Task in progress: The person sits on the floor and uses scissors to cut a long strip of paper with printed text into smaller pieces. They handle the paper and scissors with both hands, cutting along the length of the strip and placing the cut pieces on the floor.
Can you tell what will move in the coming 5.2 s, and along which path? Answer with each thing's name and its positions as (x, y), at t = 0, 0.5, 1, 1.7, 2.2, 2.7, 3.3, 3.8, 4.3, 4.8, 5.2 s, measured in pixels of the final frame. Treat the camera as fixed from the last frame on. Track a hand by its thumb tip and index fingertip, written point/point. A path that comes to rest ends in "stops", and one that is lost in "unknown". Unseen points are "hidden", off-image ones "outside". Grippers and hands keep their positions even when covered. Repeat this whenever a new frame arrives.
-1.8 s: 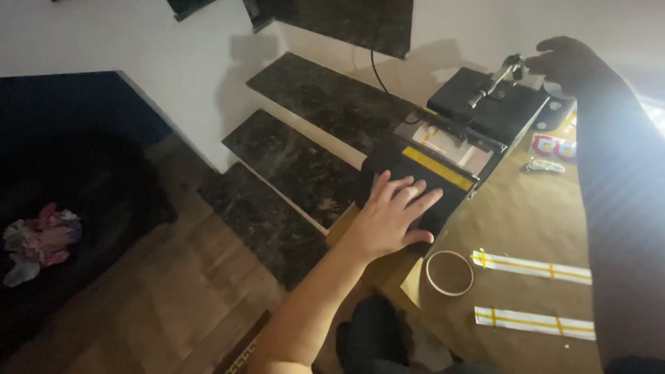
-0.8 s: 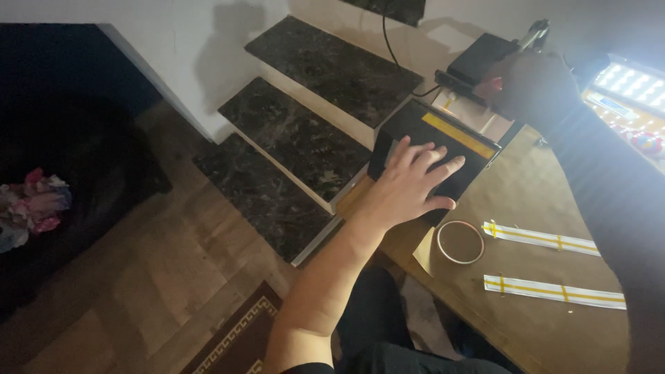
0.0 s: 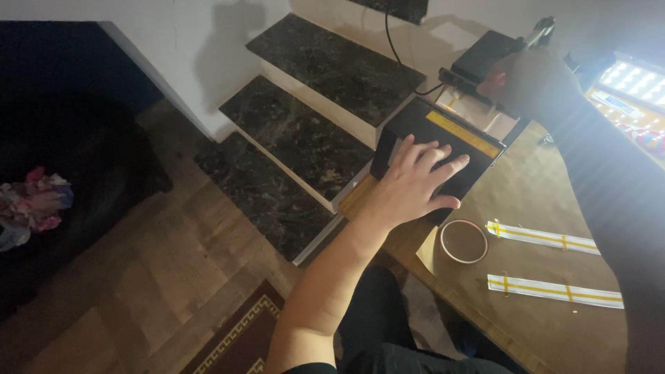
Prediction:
white ceramic mug: (474, 110) (474, 110) (474, 110) (474, 110) (474, 110) (474, 110) (504, 142) (501, 145) (503, 147) (508, 151) (534, 161)
metal clamp lever of the mug press: (537, 35) (531, 41) (533, 46) (521, 53) (517, 60) (519, 67) (526, 60) (552, 56) stops
left hand: (463, 208)/(465, 158) (462, 207)/(464, 157) (465, 206)/(468, 158) (478, 203)/(470, 159) (482, 89)/(502, 85) (483, 94)/(494, 93) (511, 109)/(518, 114) (524, 120)/(533, 115) (451, 113)/(500, 85) (482, 96)/(505, 84) (475, 98)/(505, 80)
right hand: (493, 84)/(503, 97) (515, 81)/(518, 78) (497, 76)/(536, 35) (503, 77)/(528, 24) (504, 77)/(520, 24) (500, 81)/(514, 23) (506, 64)/(504, 13) (517, 129)/(520, 123) (517, 109)/(520, 112) (533, 117)/(520, 117) (578, 142)/(569, 143)

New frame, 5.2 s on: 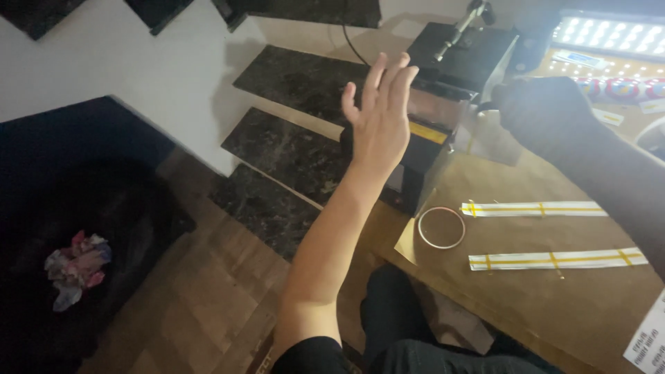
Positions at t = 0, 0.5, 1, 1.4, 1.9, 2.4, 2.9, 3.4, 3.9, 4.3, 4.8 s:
white ceramic mug: (488, 135) (530, 141) (529, 136) (535, 141) stops
left hand: (394, 94)/(413, 73) (423, 230)/(443, 216) (425, 271)/(450, 257) (441, 270)/(465, 260) (476, 262)/(495, 254) (487, 253)/(490, 242) (486, 250)/(487, 241) (484, 250)/(487, 241) (484, 250)/(487, 242) stops
right hand: (519, 109)/(513, 112) (617, 132)/(604, 134) (579, 135)/(581, 136) (572, 156)/(579, 147) (608, 159)/(596, 161) (551, 159)/(562, 159) (572, 146)/(589, 160) (559, 155)/(557, 159) (553, 157)/(562, 164) (578, 171)/(582, 174) (565, 162)/(582, 178)

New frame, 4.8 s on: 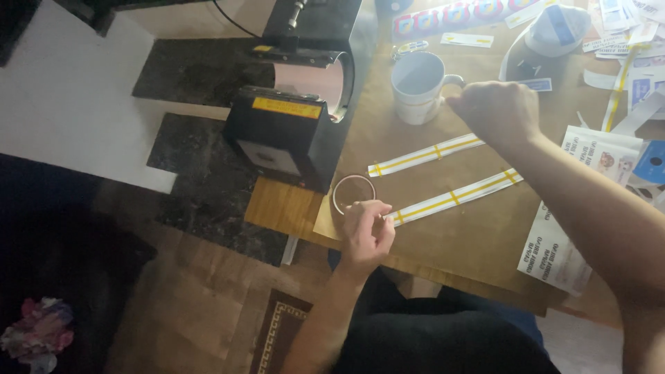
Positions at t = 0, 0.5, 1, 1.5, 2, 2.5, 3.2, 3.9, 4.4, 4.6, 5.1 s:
white ceramic mug: (418, 87) (412, 89) (403, 95) (403, 96) (403, 96) (401, 98) (402, 96) (400, 97) (393, 101) (398, 99) (400, 98)
left hand: (388, 215)/(389, 210) (391, 214)/(392, 208) (392, 212)/(392, 205) (392, 134)/(397, 119) (443, 142)/(416, 114) (436, 137)/(433, 145) (432, 137)/(428, 143) (432, 137)/(428, 143) (425, 144)/(429, 148) (436, 142)/(435, 143) (439, 141)/(439, 132)
right hand: (451, 98)/(472, 108) (461, 88)/(453, 94) (432, 128)/(432, 125) (459, 113)/(455, 114) (475, 126)/(454, 122) (484, 91)/(431, 114) (481, 88)/(435, 115) (469, 93)/(431, 112) (450, 118)/(414, 119) (464, 114)/(427, 120) (479, 116)/(431, 112)

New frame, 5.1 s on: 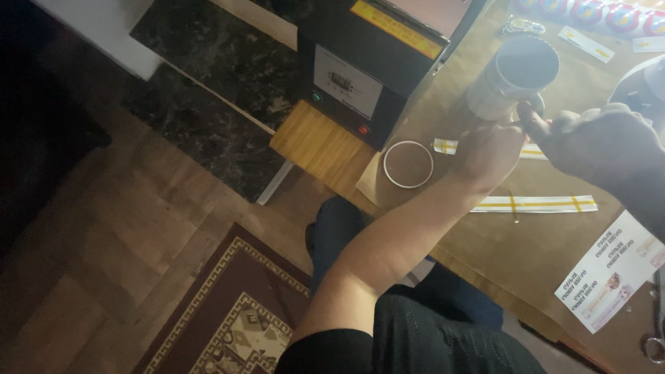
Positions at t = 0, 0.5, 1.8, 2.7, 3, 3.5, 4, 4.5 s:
white ceramic mug: (514, 78) (515, 78) (516, 75) (522, 75) (522, 77) (527, 77) (533, 78) (532, 60)
left hand: (527, 142)/(525, 131) (514, 140)/(512, 145) (515, 136)/(520, 127) (537, 136)/(513, 135) (537, 137)/(518, 109) (539, 137)/(522, 108) (538, 144)/(510, 150) (545, 168)/(511, 171)
right hand: (579, 132)/(531, 108) (567, 127)/(536, 104) (563, 121)/(536, 100) (572, 110)/(567, 112) (571, 118)/(555, 113) (569, 127)/(547, 120) (534, 127)/(542, 123) (578, 102)/(563, 96)

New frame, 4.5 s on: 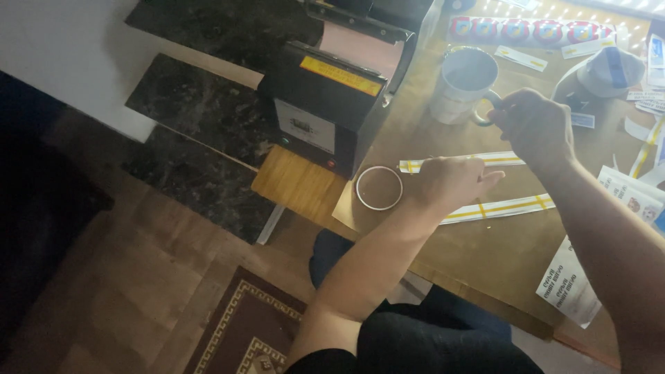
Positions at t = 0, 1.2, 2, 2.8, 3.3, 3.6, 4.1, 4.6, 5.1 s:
white ceramic mug: (463, 84) (467, 70) stops
printed paper sheet with names and cartoon labels: (584, 262) (584, 262) (591, 248) (598, 192) (612, 185) (645, 228) (632, 246) outside outside
metal scissors: (645, 324) (645, 324) hidden (643, 305) (638, 330) (620, 350) outside (617, 316) (601, 301)
left hand: (496, 176)/(469, 182) (499, 158)/(468, 171) (558, 267)/(564, 247) (580, 238)/(583, 227) (593, 223)/(600, 209) (605, 250)/(639, 203) (582, 256)/(622, 216) outside outside
right hand: (514, 113)/(502, 109) outside (631, 274)/(642, 266) outside outside outside outside (583, 355)/(573, 344) (563, 339)/(572, 342)

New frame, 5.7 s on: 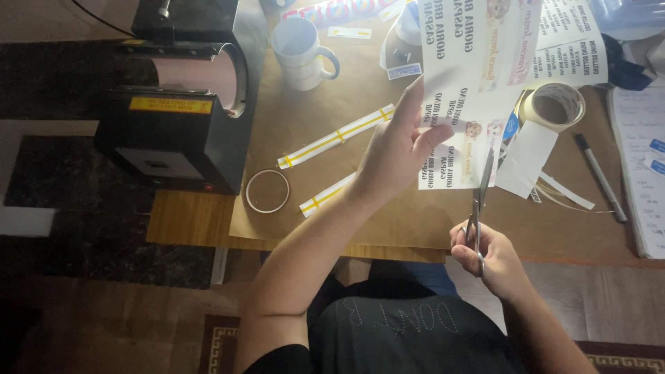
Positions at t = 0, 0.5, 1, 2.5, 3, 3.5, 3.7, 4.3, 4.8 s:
printed paper sheet with names and cartoon labels: (473, 93) (471, 95) (468, 95) (471, 99) (475, 109) (479, 112) (463, 106) (476, 132) (478, 136)
metal scissors: (478, 206) (477, 205) (476, 208) (476, 208) (480, 203) (482, 207) (477, 206) (487, 188) (488, 179)
left hand: (454, 131)/(433, 72) (452, 132)/(433, 73) (451, 132)/(432, 76) (453, 136)/(432, 79) (456, 146)/(437, 88) (460, 152)/(444, 99) (467, 163)/(447, 104) (457, 145)/(447, 99) (456, 149)/(447, 101)
right hand: (449, 247)/(455, 249) (447, 248)/(454, 251) (445, 251)/(452, 252) (443, 243)/(456, 253) (443, 240)/(457, 250) (446, 232)/(460, 248) (444, 239)/(459, 251) (450, 241)/(444, 226) (450, 243)/(446, 231)

